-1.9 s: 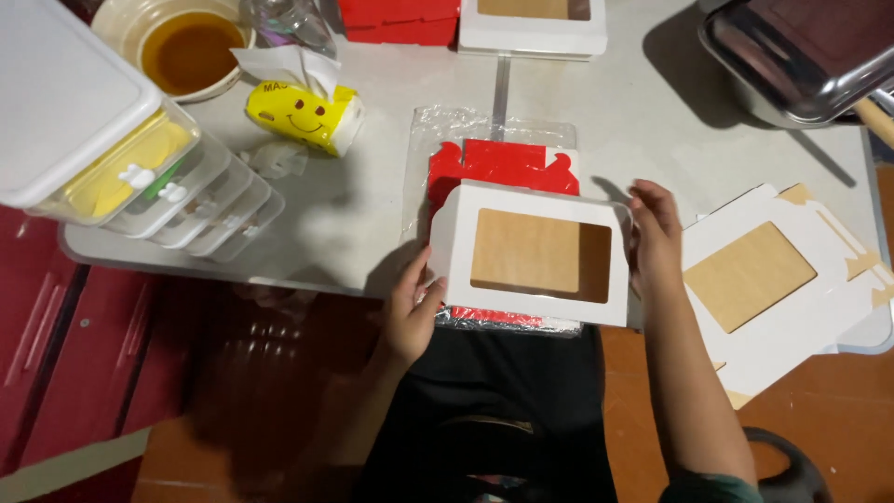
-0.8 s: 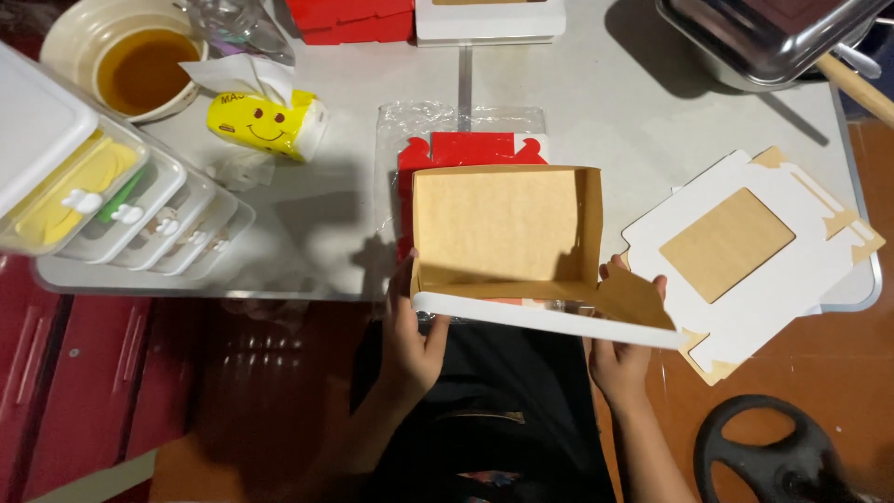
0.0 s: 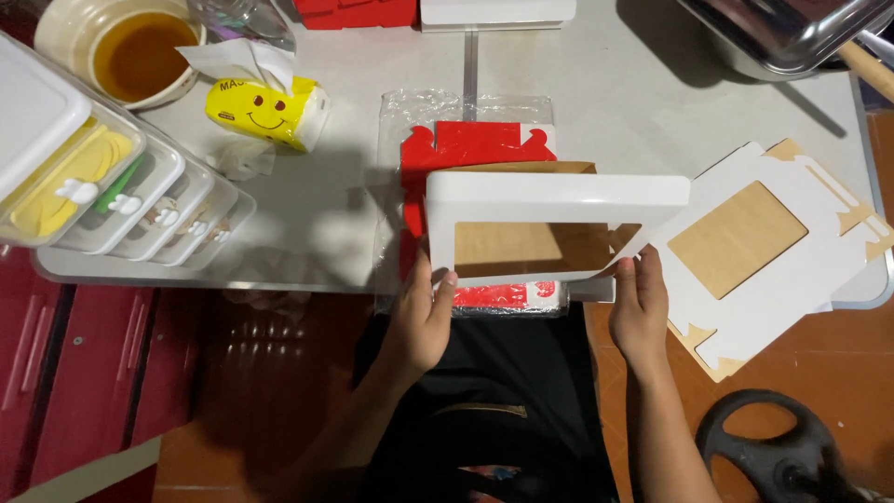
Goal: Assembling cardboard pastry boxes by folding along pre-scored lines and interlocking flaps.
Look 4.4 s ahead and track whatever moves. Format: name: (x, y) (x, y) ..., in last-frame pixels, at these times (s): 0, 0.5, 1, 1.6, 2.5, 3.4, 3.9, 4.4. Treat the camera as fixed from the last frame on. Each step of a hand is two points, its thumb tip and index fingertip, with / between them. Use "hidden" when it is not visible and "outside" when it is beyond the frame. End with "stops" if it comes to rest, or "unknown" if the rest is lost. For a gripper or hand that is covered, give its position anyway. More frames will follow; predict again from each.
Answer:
white windowed pastry box: (538, 233) (537, 227) (531, 220) (539, 214) (531, 189) (543, 182) (537, 189) (537, 180)
left hand: (450, 272)/(424, 234) (442, 257)/(432, 230) (438, 262)/(429, 238) (457, 303)/(448, 259) (465, 277)/(472, 262) (486, 262)/(477, 262) stops
right hand: (633, 255)/(621, 236) (631, 257)/(631, 239) (625, 241)/(607, 248) (648, 222)/(650, 198) (485, 306)/(540, 229) (541, 274)/(580, 227) (552, 286)/(603, 237) (544, 274)/(571, 231)

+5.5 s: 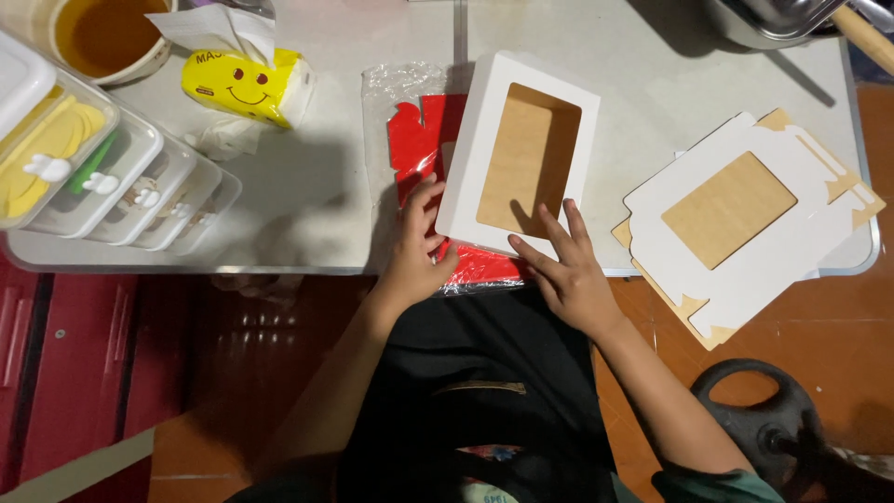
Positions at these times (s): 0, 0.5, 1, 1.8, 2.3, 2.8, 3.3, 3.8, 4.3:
white windowed pastry box: (521, 158) (513, 172) (567, 251) (562, 350) (572, 371) (569, 365) (571, 363) (566, 360) (564, 350)
left hand: (456, 251)/(444, 185) (484, 266)/(438, 219) (527, 369)/(442, 246) (520, 443)/(496, 318) (536, 375)/(536, 323) (556, 345)/(543, 285) (552, 339)/(539, 282) (552, 341)/(540, 283) (551, 373)/(544, 293)
right hand: (529, 263)/(509, 242) (557, 240)/(590, 181) (604, 275)/(608, 260) (621, 367)/(630, 293) (692, 383)/(583, 331) (663, 367)/(583, 326) (661, 362)/(595, 342) (670, 367)/(588, 331) (684, 373)/(590, 315)

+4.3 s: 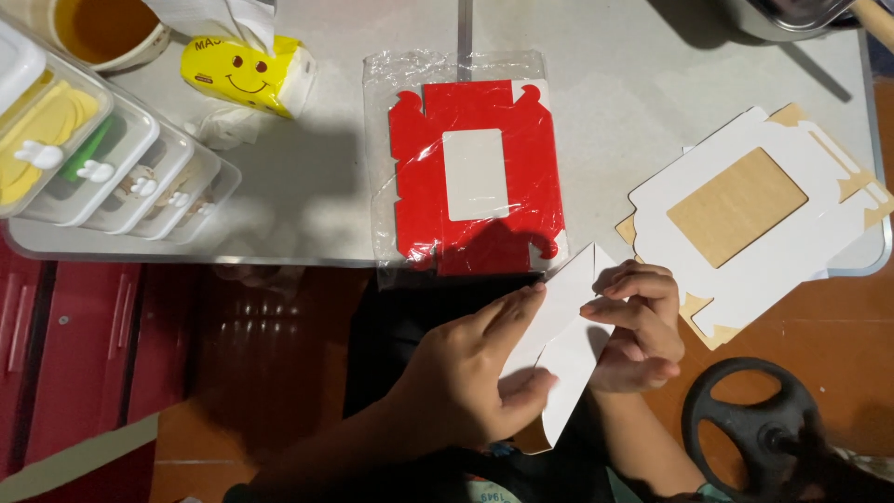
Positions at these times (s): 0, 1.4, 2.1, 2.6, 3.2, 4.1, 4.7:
white windowed pastry box: (559, 349) (539, 295) (466, 235) (478, 249) (503, 206) (458, 80) outside
left hand: (546, 373)/(540, 292) (490, 313)/(511, 243) (358, 265)/(350, 240) (382, 252)/(371, 205) (400, 203)/(384, 169) (436, 157)/(398, 149) (418, 178)/(407, 135)
right hand: (680, 376)/(587, 314) (569, 188)/(553, 211) (606, 332)/(613, 237) (616, 243)/(619, 179) (603, 199)/(609, 156) (573, 8)/(582, 19) outside

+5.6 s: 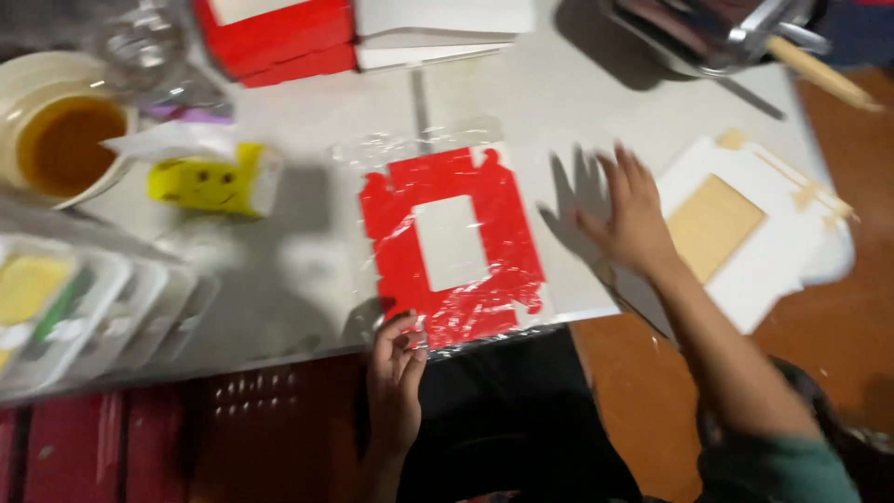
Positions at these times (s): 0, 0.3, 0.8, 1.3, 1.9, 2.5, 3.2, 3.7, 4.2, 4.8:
white and brown windowed box blank: (718, 231) (718, 231) (722, 293) (595, 302) (473, 336) (510, 233) (474, 240) (481, 240) (478, 239) (477, 233)
left hand: (422, 349)/(413, 321) (479, 366)/(483, 341) (471, 383)/(480, 365) (436, 364)/(480, 342) (462, 384)/(465, 353) (454, 382)/(356, 357) (477, 373)/(477, 348) (469, 365)/(479, 345) (486, 358)/(480, 354) (480, 330)/(455, 306)
right hand: (579, 214)/(600, 156) (631, 375)/(670, 316) (686, 373)/(686, 344) (658, 473)/(670, 441) (528, 450)/(535, 383) (614, 224)/(624, 226) (554, 200)/(584, 179) (502, 311)/(497, 274) (525, 355)/(517, 344) (497, 316)/(507, 292)

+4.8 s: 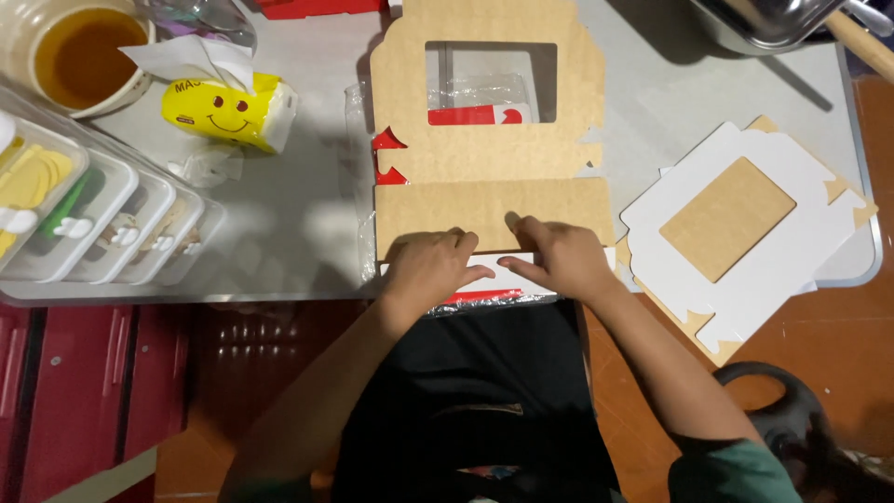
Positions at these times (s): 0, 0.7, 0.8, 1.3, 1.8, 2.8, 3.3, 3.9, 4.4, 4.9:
left hand: (488, 274)/(463, 248) (489, 256)/(492, 209) (490, 255)/(477, 204) (401, 241)/(362, 201) (333, 252)/(337, 276) (445, 258)/(424, 225) (446, 225)/(434, 204) (446, 226)/(425, 188) (446, 225)/(426, 186) (466, 237)/(430, 189)
right hand: (505, 261)/(518, 237) (495, 243)/(500, 195) (490, 239)/(507, 190) (545, 219)/(608, 182) (557, 252)/(585, 275) (479, 329)/(475, 239) (487, 292)/(496, 227) (573, 250)/(610, 248) (505, 243)/(552, 198) (546, 240)/(575, 189)

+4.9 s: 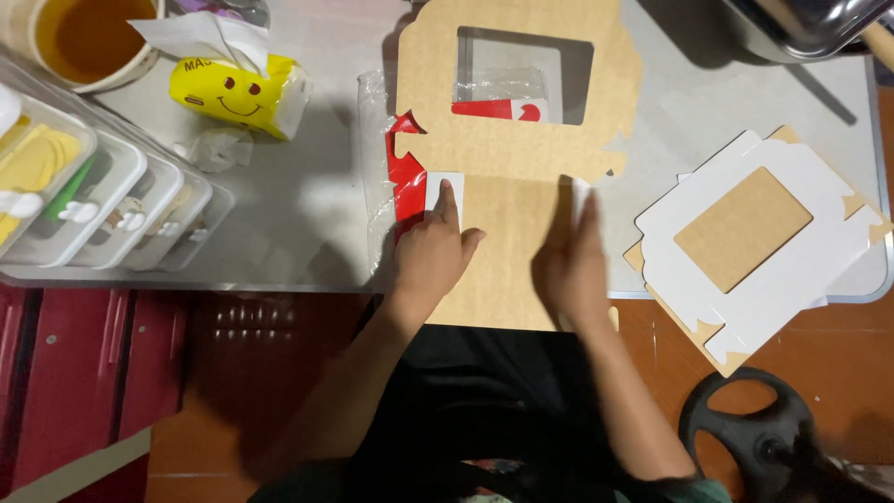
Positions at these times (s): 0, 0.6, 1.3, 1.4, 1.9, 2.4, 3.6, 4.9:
white and brown windowed box blank: (513, 173) (514, 170) (514, 172) (513, 172) (517, 183) (493, 238) (457, 232) (454, 228)
left hand: (478, 235)/(443, 184) (399, 235)/(393, 212) (395, 230)/(395, 191) (383, 234)/(401, 191) (455, 267)/(457, 260) (560, 345)/(550, 344) (580, 299)/(579, 301) (565, 295)/(560, 295)
right hand: (561, 242)/(593, 192) (508, 260)/(574, 208) (444, 399)/(426, 395) (460, 379)/(466, 387) (566, 311)/(566, 313) (597, 366)/(658, 271) (607, 335)/(584, 306) (599, 293)/(616, 286)

